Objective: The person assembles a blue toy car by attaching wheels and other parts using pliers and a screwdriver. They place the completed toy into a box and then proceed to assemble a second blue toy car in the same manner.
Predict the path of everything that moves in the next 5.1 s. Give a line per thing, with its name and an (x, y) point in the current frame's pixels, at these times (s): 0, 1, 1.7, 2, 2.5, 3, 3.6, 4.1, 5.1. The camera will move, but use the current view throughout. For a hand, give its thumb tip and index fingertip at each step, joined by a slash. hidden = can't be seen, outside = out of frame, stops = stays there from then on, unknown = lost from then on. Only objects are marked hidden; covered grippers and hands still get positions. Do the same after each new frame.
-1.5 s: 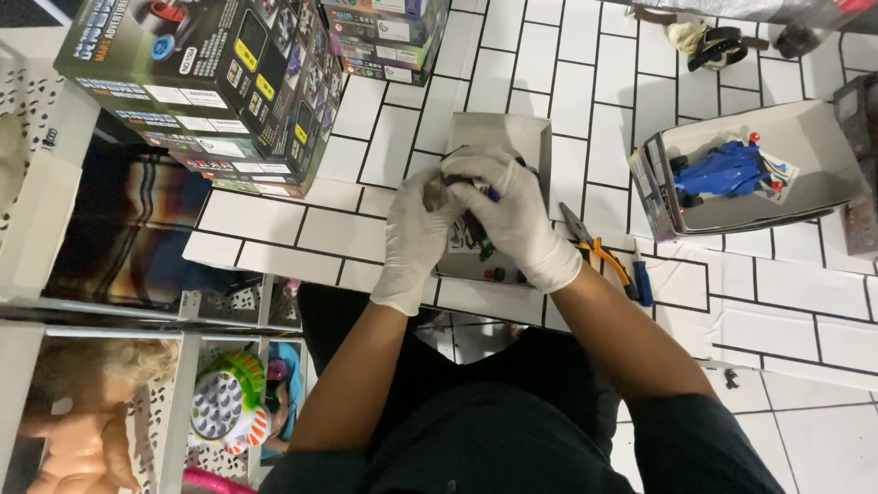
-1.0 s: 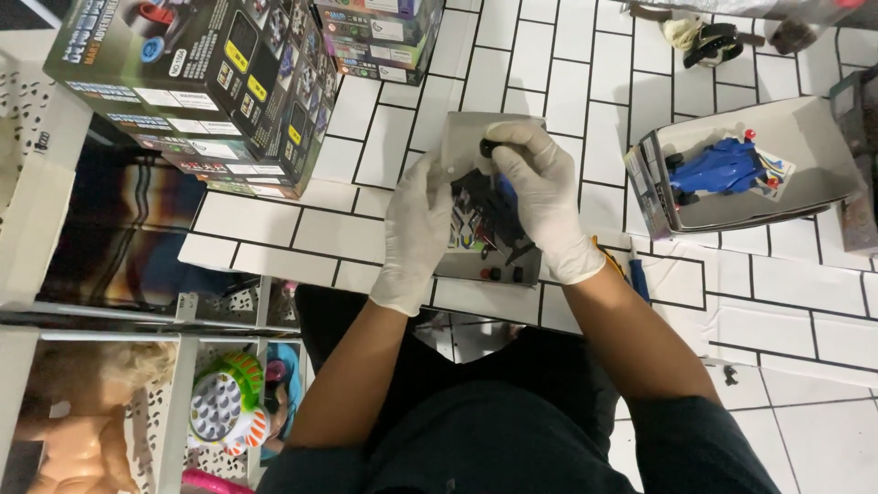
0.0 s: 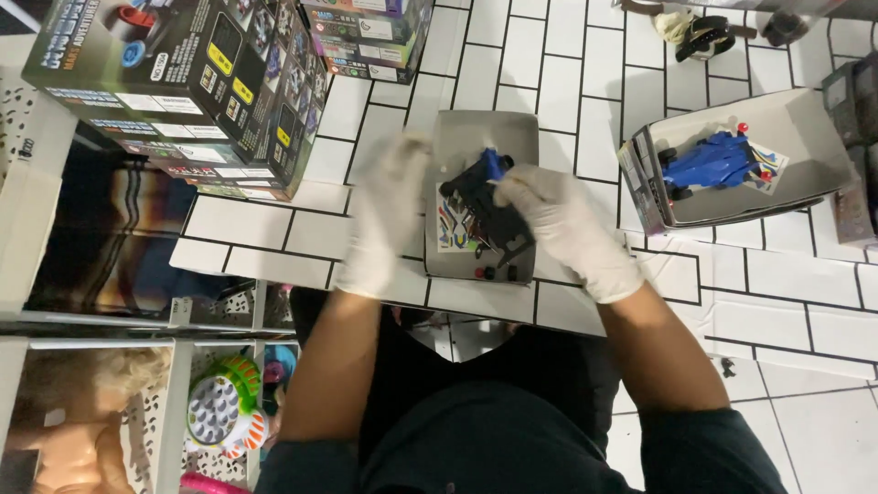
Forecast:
bare black toy car chassis: (487, 210) (487, 210) (487, 210) (487, 210) (487, 210) (487, 210) (461, 212) (475, 182) (468, 216)
small black toy wheel: (482, 184) (484, 187) (489, 170) (485, 166) hidden hidden hidden hidden hidden
left hand: (433, 144)/(413, 131) (479, 179)/(488, 178) (487, 163)/(492, 163) (481, 154)/(476, 159) (483, 149)/(482, 154) (434, 163)/(430, 143) (432, 207)/(426, 187) (436, 208)/(433, 192) (440, 205)/(432, 193)
right hand: (507, 185)/(500, 195) (481, 194)/(483, 174) (492, 173)/(489, 162) (487, 170)/(485, 159) (492, 166)/(491, 159) (506, 206)/(520, 191) (497, 240)/(506, 212) (490, 214)/(488, 176) (520, 220)/(542, 209)

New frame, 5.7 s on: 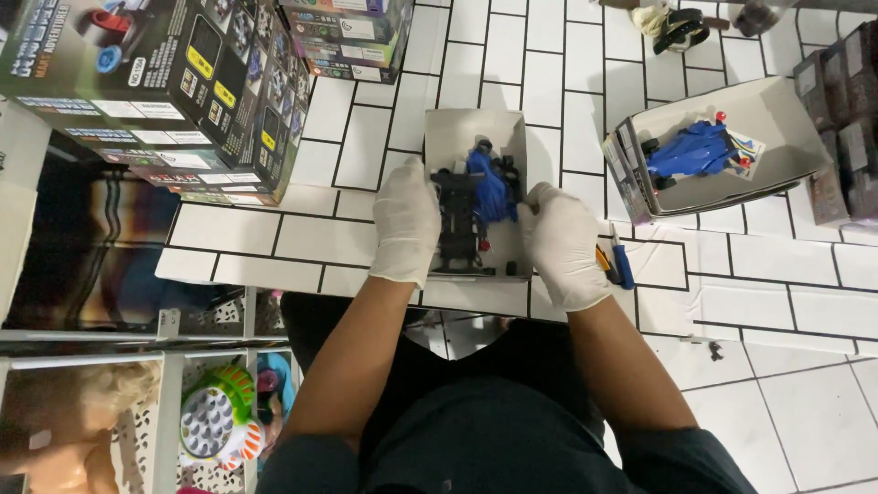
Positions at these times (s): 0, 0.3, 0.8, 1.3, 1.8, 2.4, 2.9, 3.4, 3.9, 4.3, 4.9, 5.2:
grey cardboard box tray: (475, 192) (481, 187) (450, 160) (362, 214) (400, 204) (397, 272) (397, 272) (397, 272) hidden hidden hidden hidden
printed toy car box lid: hidden hidden (511, 266) (511, 266) (500, 191) (439, 139) (402, 166) (395, 192) (383, 213) (377, 212) (377, 208) (383, 206)
bare black toy car chassis: (458, 220) (464, 213) (433, 197) (349, 243) (376, 234) (376, 234) hidden hidden hidden hidden hidden hidden
left hand: (429, 185)/(417, 169) (436, 178)/(429, 165) (407, 155)/(398, 148) (322, 208)/(311, 199) (368, 212)/(339, 194) (421, 217)/(381, 172) (391, 185)/(363, 156) (377, 217)/(356, 198) (377, 307)/(342, 279) (372, 296)/(348, 295) (356, 291)/(347, 297) (367, 292)/(356, 296)
right hand: (523, 211)/(528, 210) (530, 204)/(535, 201) (506, 170)/(512, 168) (394, 244)/(399, 207) (503, 295)/(502, 265) (512, 250)/(522, 220) (462, 204)/(467, 174) (452, 217)/(466, 191) (433, 324)/(381, 247) (408, 303)/(367, 265) (354, 289)/(347, 294) (354, 294)/(348, 295)

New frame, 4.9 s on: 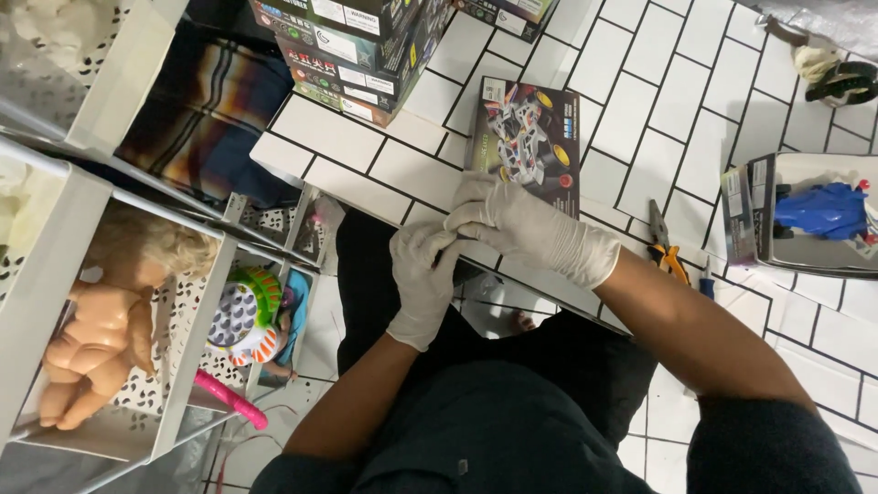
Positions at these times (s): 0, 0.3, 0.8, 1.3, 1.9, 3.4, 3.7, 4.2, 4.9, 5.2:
printed toy car box lid: (527, 154) (527, 155) (527, 166) (534, 171) (541, 168) (532, 159) (537, 162) (538, 162) (483, 71) (482, 71)
left hand: (461, 232)/(451, 235) (461, 238)/(451, 238) (489, 256)/(459, 214) (509, 255)/(536, 213) (516, 262)/(540, 219) (462, 233)/(450, 237) (470, 250)/(464, 202) (483, 235)/(489, 194) (448, 171)/(429, 118) (455, 167)/(427, 116)
right hand: (456, 230)/(448, 232) (452, 234)/(447, 233) (546, 224)/(540, 170) (555, 269)/(562, 261) (554, 284)/(601, 217) (475, 247)/(458, 214) (472, 273)/(476, 194) (520, 259)/(563, 188) (479, 164)/(503, 103) (479, 164)/(499, 104)

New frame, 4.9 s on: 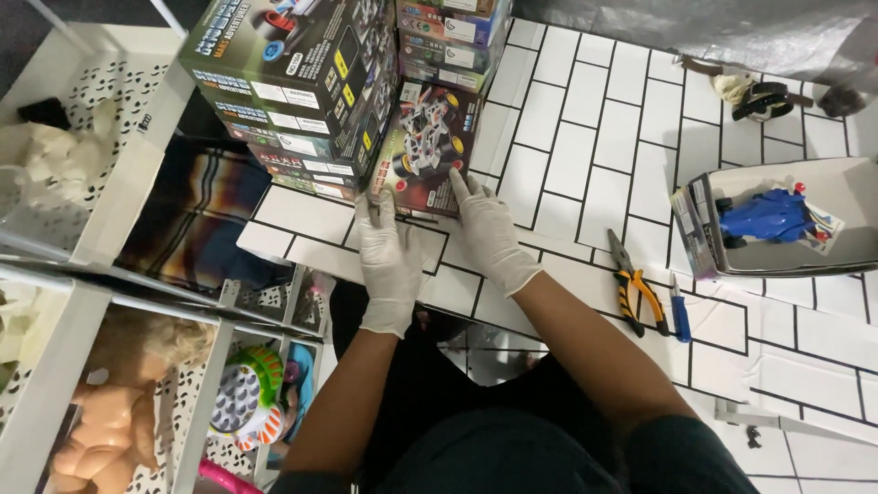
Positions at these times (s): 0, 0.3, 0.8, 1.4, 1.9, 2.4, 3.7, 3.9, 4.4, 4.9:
open cardboard box nested in its lid: (782, 217) (782, 217) (782, 217) (781, 224) (744, 205) (591, 162) (561, 195) stops
blue toy car body shell: (766, 217) (766, 217) (766, 217) (762, 220) (728, 204) (584, 175) (568, 195) stops
orange and black pliers: (632, 283) (632, 283) (632, 283) (632, 283) (632, 283) (654, 282) (697, 258) stops
left hand: (411, 234)/(384, 192) (418, 230)/(382, 190) (569, 235)/(557, 203) (717, 190)/(703, 181) (691, 180)/(670, 173) (552, 180)/(534, 180) (573, 224)/(545, 178) (547, 206)/(545, 183) (563, 223)/(552, 173) (567, 229)/(552, 172)
right hand: (440, 223)/(452, 168) (442, 222)/(451, 169) (684, 243)/(680, 255) (787, 276)/(776, 283) (766, 245)/(753, 245) (637, 183)/(630, 186) (590, 179)/(600, 178) (587, 177)/(599, 181) (591, 185)/(593, 168) (554, 164)/(560, 157)

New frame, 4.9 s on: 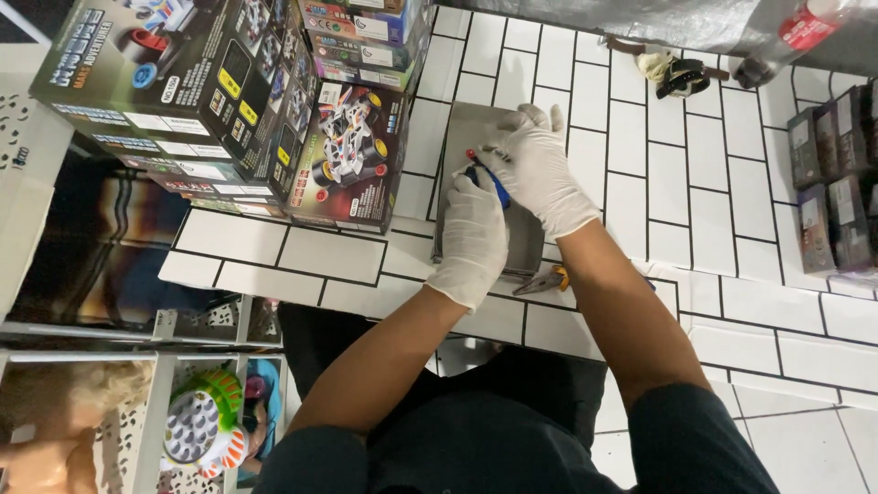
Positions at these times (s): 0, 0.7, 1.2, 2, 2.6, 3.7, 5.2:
blue toy car body shell: (495, 189) (500, 192) (493, 167) (488, 165) (484, 162) (486, 150) (481, 145)
black toy car chassis with wheels: hidden hidden (494, 149) (487, 168) (484, 166) (483, 150) (478, 144)
left hand: (498, 224)/(475, 169) (484, 217)/(476, 168) (496, 200)/(461, 137) (512, 178)/(491, 172) (506, 177)/(485, 166) (516, 168)/(489, 148) (500, 166)/(478, 148)
right hand: (480, 159)/(485, 151) (467, 153)/(483, 143) (530, 163)/(541, 152) (521, 211)/(537, 208) (515, 221)/(517, 218) (489, 225)/(494, 225) (500, 231)/(505, 224)

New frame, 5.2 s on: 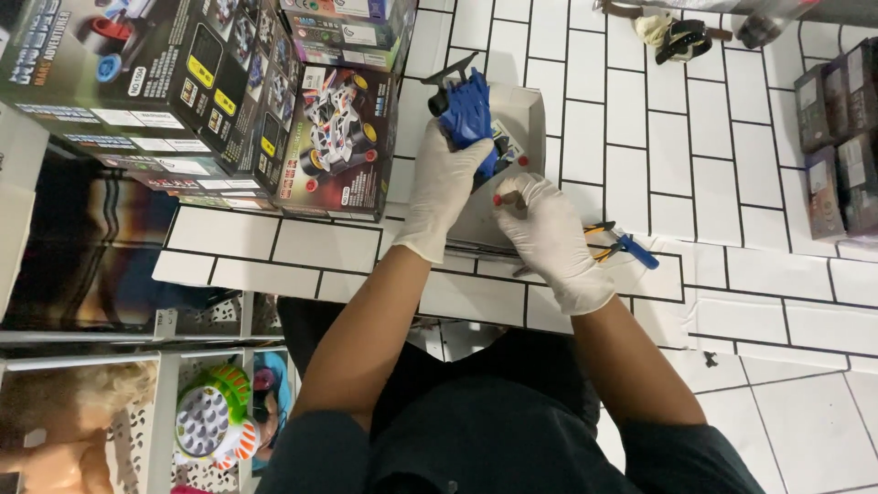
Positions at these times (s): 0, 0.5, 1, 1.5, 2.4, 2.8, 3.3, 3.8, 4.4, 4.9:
blue toy car body shell: (469, 118) (486, 128) (508, 161) (498, 172) (472, 121) (471, 116) (475, 132) (510, 146) hidden hidden
black toy car chassis with wheels: (466, 118) (483, 129) (493, 156) (485, 189) (466, 118) (466, 114) (469, 133) (468, 141) (491, 163) (489, 164)
left hand: (491, 140)/(467, 122) (510, 151)/(488, 125) (492, 139)/(501, 138) (475, 141)/(490, 139) (502, 135)/(460, 96) (494, 126)/(459, 92) (482, 105)/(448, 104) (465, 113)/(454, 119) (497, 155)/(488, 138) (478, 174)/(481, 150)
right hand: (494, 208)/(499, 201) (509, 161)/(512, 142) (518, 135)/(508, 128) (498, 125)/(481, 114) (500, 183)/(507, 167) (499, 176)/(507, 169) (518, 184)/(522, 156) (517, 191)/(527, 168) (502, 174)/(496, 147) (492, 169)/(489, 154)

